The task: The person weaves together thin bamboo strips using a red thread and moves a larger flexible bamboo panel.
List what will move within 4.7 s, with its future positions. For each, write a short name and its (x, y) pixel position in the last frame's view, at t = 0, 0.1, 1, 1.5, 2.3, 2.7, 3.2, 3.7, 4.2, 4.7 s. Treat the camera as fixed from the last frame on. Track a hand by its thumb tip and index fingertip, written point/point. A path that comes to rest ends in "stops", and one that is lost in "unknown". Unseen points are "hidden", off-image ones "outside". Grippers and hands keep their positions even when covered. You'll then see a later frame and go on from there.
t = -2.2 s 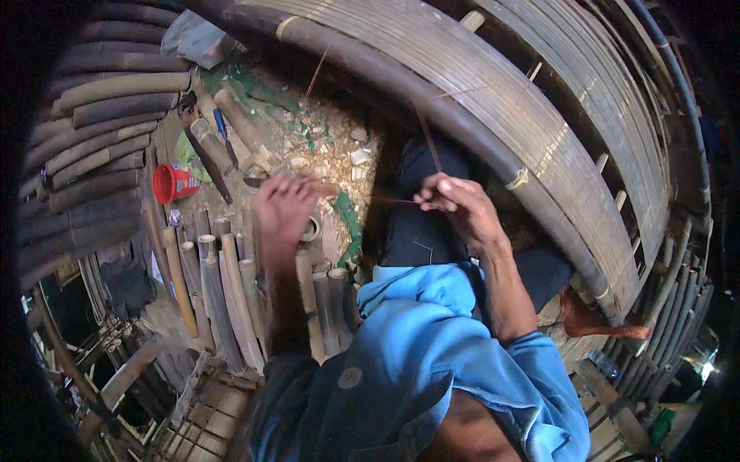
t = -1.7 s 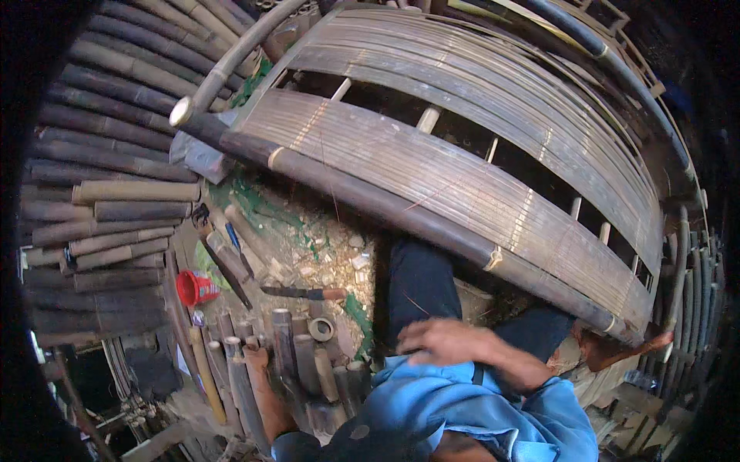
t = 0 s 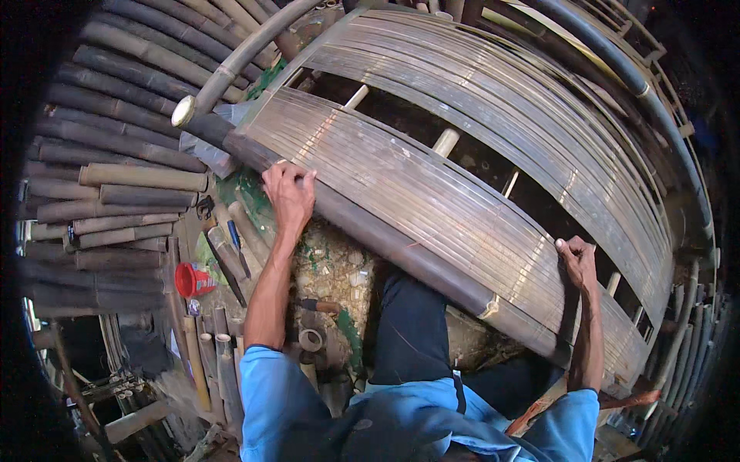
red thread: (314, 144) (309, 146) (292, 175) (285, 187) (234, 144) (344, 97) (350, 105) (360, 82) (249, 158) (292, 134)
left hand: (318, 171)/(299, 165) (311, 175)/(298, 170) (277, 198)/(279, 204) (264, 209)/(269, 217) (132, 148)/(138, 136) (331, 84)/(330, 80) (334, 81)/(331, 75) (327, 98)/(325, 78) (202, 151)/(196, 140) (225, 137)/(235, 165)
right hand: (560, 243)/(571, 260) (556, 241)/(568, 258) (558, 229)/(554, 231) (562, 249)/(563, 252) (450, 143)/(452, 137) (377, 107)/(379, 102) (383, 95)/(387, 101) (387, 79)/(390, 80) (397, 129)/(412, 147) (397, 127)/(408, 140)

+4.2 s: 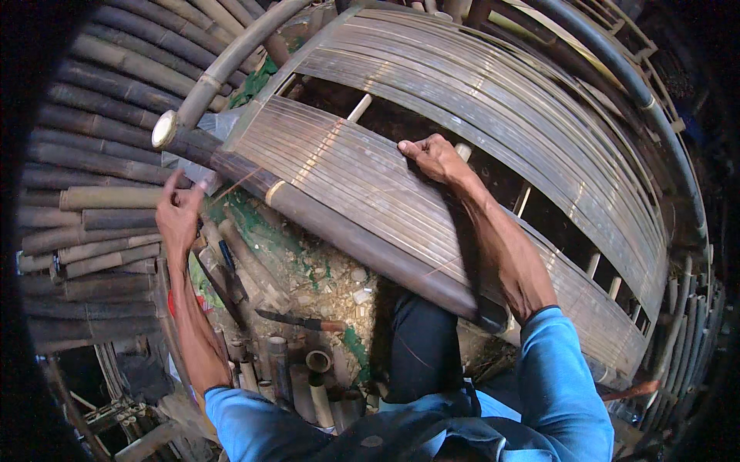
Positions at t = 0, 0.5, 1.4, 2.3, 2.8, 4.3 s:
red thread: (240, 182) (289, 156) (321, 154) (321, 154) hidden hidden
red thread: (445, 266) (445, 266) (441, 260) (487, 224) (513, 226) (399, 247)
left hand: (187, 179)/(180, 166) (215, 169)/(230, 200) (401, 280)/(397, 277) (504, 190)/(503, 186) (488, 188)/(501, 161) (303, 300)/(307, 303)
right hand: (401, 144)/(415, 162) (400, 143)/(411, 155) (548, 234)/(552, 243) (508, 206)/(505, 201) (544, 226)/(538, 219) (591, 281)/(593, 272)

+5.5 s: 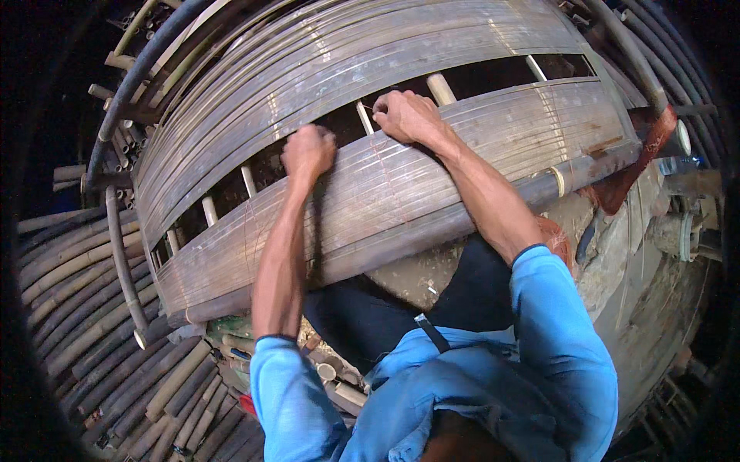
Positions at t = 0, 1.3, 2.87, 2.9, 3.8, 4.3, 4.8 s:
red thread: (379, 156) (334, 283) hidden hidden hidden hidden hidden
red thread: hidden hidden (528, 65) (527, 63) (554, 159) (590, 232) (527, 271)
left hand: (328, 136)/(324, 137) (293, 387)/(300, 390) (485, 81)/(476, 79) (494, 80)/(485, 78) (543, 173)/(537, 169) (624, 368)/(569, 361) (521, 357)/(494, 349)
right hand: (380, 114)/(382, 113) (339, 268)/(373, 251) (544, 66)/(541, 75) (546, 66)/(540, 71) (566, 164)/(571, 158) (578, 222)/(589, 213) (475, 71)/(479, 56)

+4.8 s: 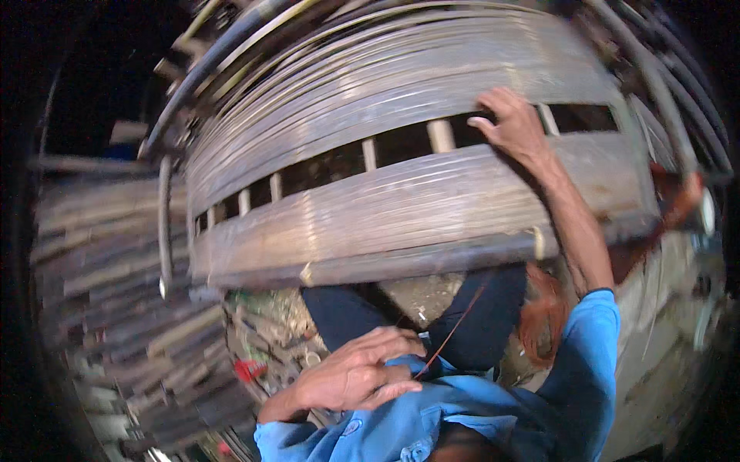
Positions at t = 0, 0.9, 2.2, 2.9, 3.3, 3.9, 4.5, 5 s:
red thread: hidden hidden hidden hidden hidden hidden (358, 216) (350, 243)
red thread: (457, 323) (445, 285) (446, 141) (543, 119) (513, 191) (453, 257) (491, 278) (442, 309)
thin bamboo strip: (306, 161) (291, 183) (345, 175) (364, 174) (326, 181) (314, 182) stops
left hand: (418, 393)/(404, 378) (373, 339)/(366, 332) (519, 121)/(521, 115) (557, 123)/(548, 86) (523, 206)/(530, 206) (465, 354)/(498, 334) (347, 243)/(325, 249) (334, 289)/(338, 288)
right hand: (477, 122)/(483, 106) (449, 137)/(462, 134) (549, 119)/(546, 112) (571, 103)/(564, 99) (566, 126)/(572, 127) (520, 222)/(530, 195) (496, 372)/(515, 343) (362, 244)/(352, 222)

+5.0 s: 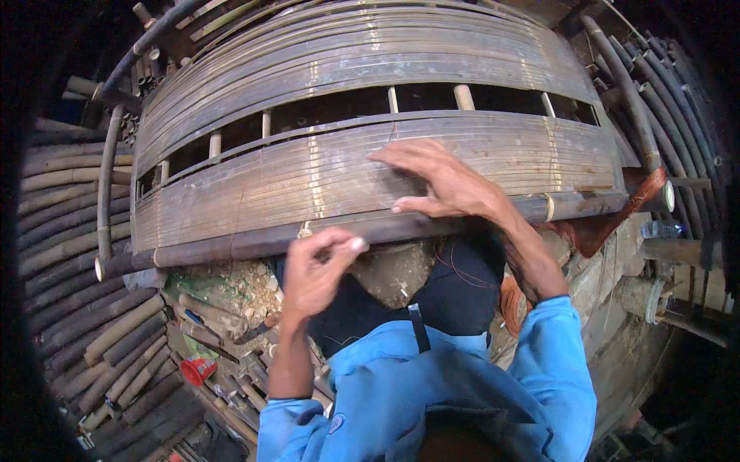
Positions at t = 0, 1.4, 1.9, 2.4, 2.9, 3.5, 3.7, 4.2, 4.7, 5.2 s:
red thread: (239, 208) (239, 208) (239, 208) (270, 189) (312, 165) (346, 169) (355, 179) (332, 183) (282, 186) (251, 236)
red thread: (376, 191) (366, 130) (334, 226) (328, 237) (328, 262) stops
thin bamboo strip: (312, 129) (311, 135) (315, 134) (319, 132) (319, 132) (319, 132) (334, 132) (309, 135) (309, 135) (301, 141)
left hand: (358, 244)/(358, 245) (305, 200)/(309, 224) (308, 292)/(309, 306) (285, 265)/(289, 274) (242, 236)/(240, 239) (215, 150)/(214, 153) (274, 133)/(275, 133) (248, 158)/(248, 151) (160, 261)/(178, 283) (197, 277)/(209, 294)
right hand: (395, 191)/(387, 164) (409, 108)/(425, 113) (401, 125)/(409, 108) (359, 229)/(388, 211) (271, 214)/(255, 186) (283, 123)/(296, 120) (286, 128)/(292, 129) (264, 134)/(274, 135) (283, 140)/(314, 148) (287, 135)/(309, 135)

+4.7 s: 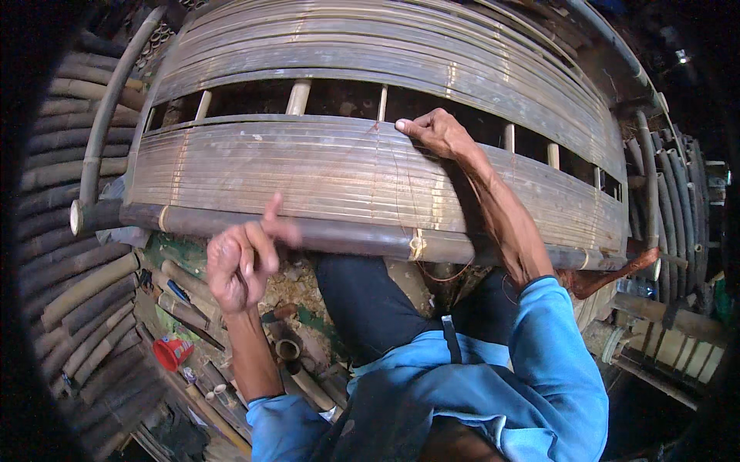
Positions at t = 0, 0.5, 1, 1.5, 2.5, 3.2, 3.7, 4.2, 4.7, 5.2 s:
red thread: hidden (174, 180) (172, 178) (129, 160) (198, 121) (142, 181) (140, 218) (138, 203) (127, 217) (177, 146)
red thread: (376, 173) (304, 218) (316, 201) stops
thin bamboo strip: (445, 139) (436, 140) (430, 143) hidden hidden hidden hidden hidden hidden hidden
thin bamboo strip: hidden hidden hidden hidden hidden (329, 73) (337, 78) (326, 87) (328, 96) (330, 113)
left hand: (227, 239)/(246, 274) (242, 258)/(253, 282) (172, 206)/(173, 213) (73, 181)/(78, 165) (205, 125)/(194, 95) (132, 217)/(142, 225) (105, 227)/(115, 237) (104, 249)/(112, 258) (90, 220)/(100, 217) (166, 152)/(171, 161)
right hand: (398, 126)/(420, 146) (407, 123)/(418, 130) (296, 114)/(299, 101) (205, 116)/(220, 126) (210, 118)/(214, 115) (227, 120)/(259, 127) (273, 101)/(281, 88) (330, 100)/(321, 85) (322, 101)/(325, 92) (327, 112)/(335, 111)

